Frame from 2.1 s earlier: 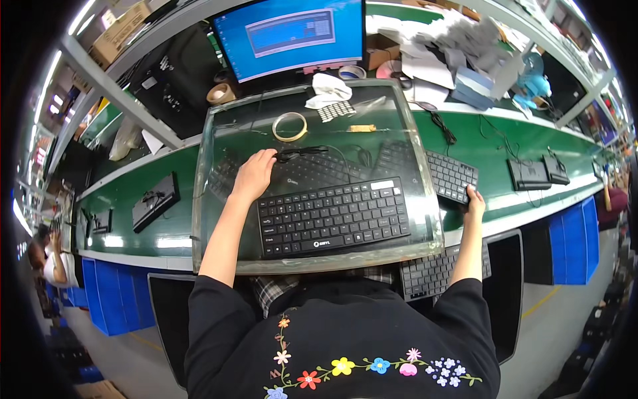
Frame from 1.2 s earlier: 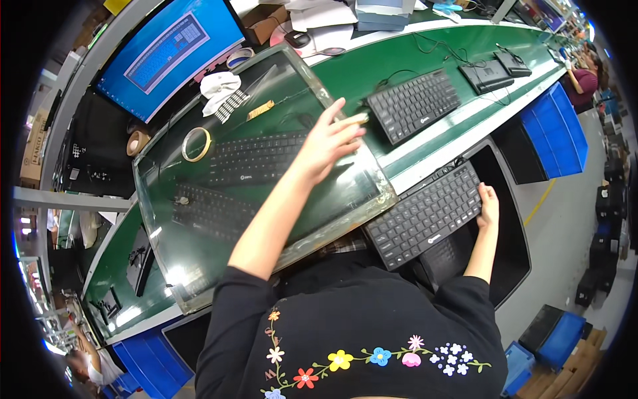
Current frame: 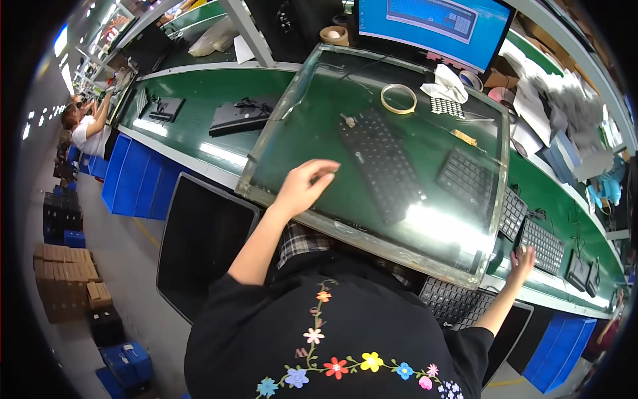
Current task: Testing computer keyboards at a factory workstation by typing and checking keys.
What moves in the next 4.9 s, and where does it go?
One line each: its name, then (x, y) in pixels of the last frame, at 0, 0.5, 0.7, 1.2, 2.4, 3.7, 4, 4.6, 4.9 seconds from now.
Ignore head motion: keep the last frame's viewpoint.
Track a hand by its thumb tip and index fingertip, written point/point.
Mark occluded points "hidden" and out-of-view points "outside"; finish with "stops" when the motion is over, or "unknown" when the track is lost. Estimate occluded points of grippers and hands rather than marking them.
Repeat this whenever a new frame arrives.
black wired keyboard: (480, 192) (521, 230) (542, 241) (398, 218) (401, 222) (401, 222) (414, 221) (420, 212) (420, 212)
USB extension cable socket: (349, 121) (363, 119) (358, 122) (353, 123) (366, 133) (366, 122) stops
left hand: (331, 177)/(335, 164) (357, 131)/(363, 117) (357, 130)/(358, 117) (356, 130)/(355, 119) (366, 140)/(367, 128) (347, 138)/(347, 109) (349, 214)/(344, 181) (355, 193)/(351, 149) (341, 232)/(344, 200)
right hand: (529, 249)/(531, 247) (546, 256)/(545, 253) (558, 295)/(558, 288) (496, 250)/(499, 248) (379, 165)/(381, 136) (421, 187)/(431, 165) (464, 253)/(479, 247) (463, 261)/(473, 255) (462, 244)/(480, 230)

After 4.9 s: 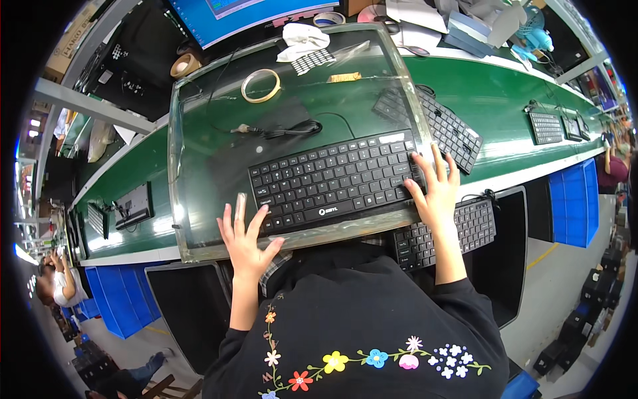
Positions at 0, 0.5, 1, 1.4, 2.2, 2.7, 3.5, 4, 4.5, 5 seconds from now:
left hand: (284, 240)/(268, 210) (310, 196)/(305, 177) (256, 233)/(246, 202) (332, 225)/(336, 193) (279, 210)/(261, 181) (280, 226)/(260, 182) (268, 202)/(250, 172) (432, 287)/(442, 286) (448, 366)/(454, 361) (476, 345)/(480, 335)
right hand: (405, 179)/(415, 155) (271, 193)/(257, 170) (262, 213)/(244, 191) (368, 168)/(369, 146) (302, 190)/(294, 165) (401, 187)/(413, 167) (451, 293)/(474, 289) (425, 361)/(443, 364) (434, 384)/(428, 385) (494, 329)/(494, 328)

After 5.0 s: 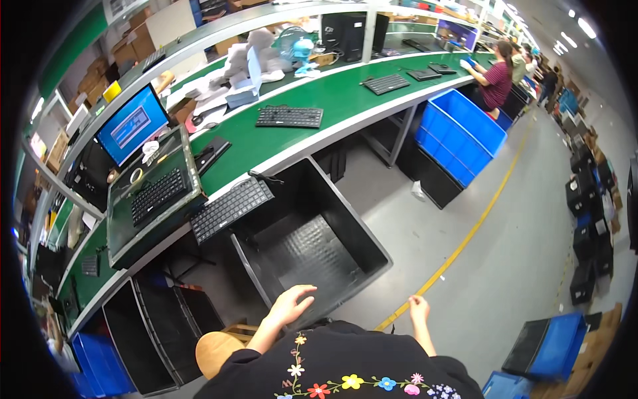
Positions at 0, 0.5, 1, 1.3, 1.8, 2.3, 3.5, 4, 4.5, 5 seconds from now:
black wired keyboard: (386, 84) (386, 84) (392, 83) (394, 83) (397, 66) (397, 201) (326, 261) (301, 258) stops
black wired keyboard: (289, 118) (289, 118) (297, 123) (299, 119) (271, 96) (301, 251) (286, 265) stops
round wooden stool: (219, 354) (219, 354) (219, 354) (219, 354) (219, 354) (219, 354) (219, 354) (219, 354) (231, 358) (242, 361)
left hand: (312, 300)/(314, 289) (308, 192)/(301, 183) (313, 125)/(295, 136) (311, 118)/(298, 125) (284, 101)/(271, 97) (295, 296)/(280, 280) (298, 287)/(310, 286) (217, 324)/(217, 319) (171, 282)/(173, 278) (121, 236)/(124, 234)
right hand: (410, 299)/(411, 298) (401, 115)/(402, 114) (383, 89)/(399, 97) (393, 89)/(398, 93) (401, 80)/(398, 78) (405, 219)/(403, 212) (336, 269)/(337, 261) (282, 294)/(282, 285) (292, 322)/(295, 308) (230, 354)/(236, 352)

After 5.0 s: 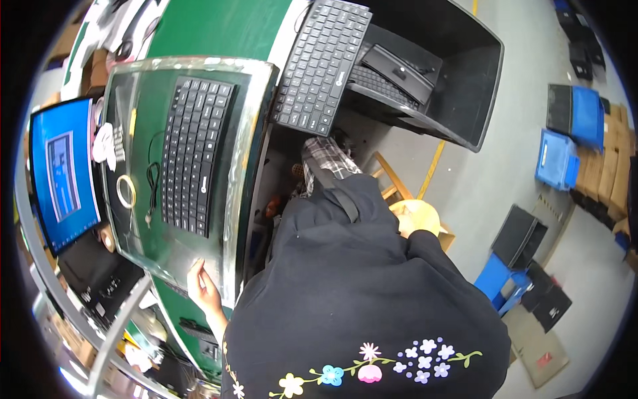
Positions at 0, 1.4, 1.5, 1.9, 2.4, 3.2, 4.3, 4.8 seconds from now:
left hand: (199, 269)/(200, 262) (212, 246)/(192, 251) (212, 246)/(197, 250) (278, 219)/(277, 219) (297, 242)/(300, 243) (236, 190)/(228, 173) (201, 127)/(188, 111) (152, 209)/(143, 203)
right hand: (393, 223)/(391, 216) (348, 122)/(352, 117) (340, 116)/(343, 111) (315, 113)/(319, 113) (313, 151)/(310, 149) (210, 135)/(195, 135) (261, 83)/(246, 69) (228, 32)/(231, 48)

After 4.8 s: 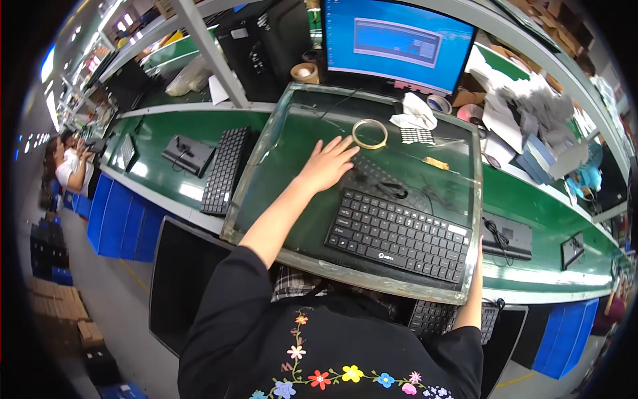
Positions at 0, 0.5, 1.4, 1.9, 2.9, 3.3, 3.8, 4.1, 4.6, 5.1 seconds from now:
black wired keyboard: (399, 236) (399, 236) (478, 242) (492, 245) (535, 256) stops
black wired keyboard: (374, 180) (374, 180) (543, 273) (512, 266) (360, 228) (360, 228) (360, 228) (360, 228) (360, 228) (368, 232)
USB extension cable socket: (342, 161) (342, 161) (342, 161) (342, 161) (338, 157) (333, 180) (339, 169) (340, 165) (347, 158) (311, 138)
left hand: (346, 160)/(354, 148) (342, 191)/(339, 158) (427, 248)/(445, 249) (442, 250)/(464, 236) (332, 161)/(337, 151) (333, 163)/(339, 157) (336, 177)/(340, 167) (336, 171)/(341, 162) (342, 168)/(346, 157) (306, 219)/(299, 198)
right hand: (476, 232)/(460, 232) (470, 213)/(453, 197) (554, 321)/(561, 315) (552, 332)/(560, 307) (364, 198)/(366, 193) (366, 178)/(368, 177) (360, 180)/(361, 180) (368, 177)/(367, 178) (373, 171)/(372, 173) (432, 250)/(445, 240)

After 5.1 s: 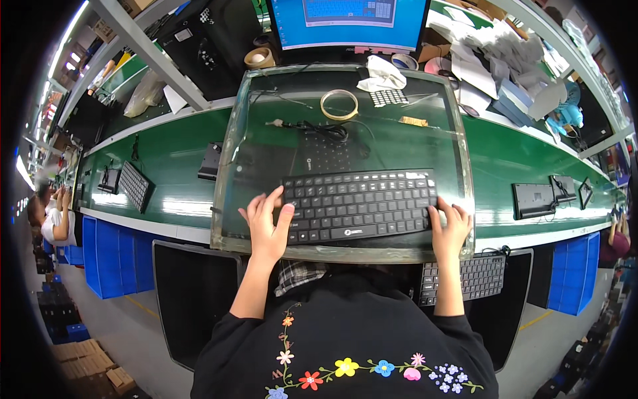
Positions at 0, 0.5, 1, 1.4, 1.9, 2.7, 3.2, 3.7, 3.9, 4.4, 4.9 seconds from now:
black wired keyboard: (359, 206) (369, 202) stops
black wired keyboard: (325, 152) (325, 152) (325, 152) (325, 152) (325, 152) (325, 152) (325, 152) (325, 152) (325, 152) (325, 152) (470, 185)
USB extension cable socket: (276, 123) (276, 123) (276, 123) (276, 123) (276, 123) (276, 123) (276, 123) (276, 123) (286, 123) (308, 124) (291, 138)
left hand: (293, 208)/(280, 187) (310, 244)/(285, 185) (310, 236)/(302, 205) (309, 243)/(302, 224) (392, 242)/(400, 204) (292, 249)/(289, 215) (390, 265)/(406, 237) (305, 152)/(312, 136) (293, 133)/(292, 114) (307, 131)/(306, 124) (317, 193)/(304, 157)
right hand: (428, 210)/(439, 197) (434, 192)/(443, 178) (429, 216)/(442, 199) (345, 250)/(338, 229) (447, 189)/(451, 170) (297, 240)/(287, 214) (426, 207)/(433, 186) (393, 237)/(394, 215) (444, 214)/(447, 199) (478, 197)/(482, 188) (473, 185)/(478, 187)

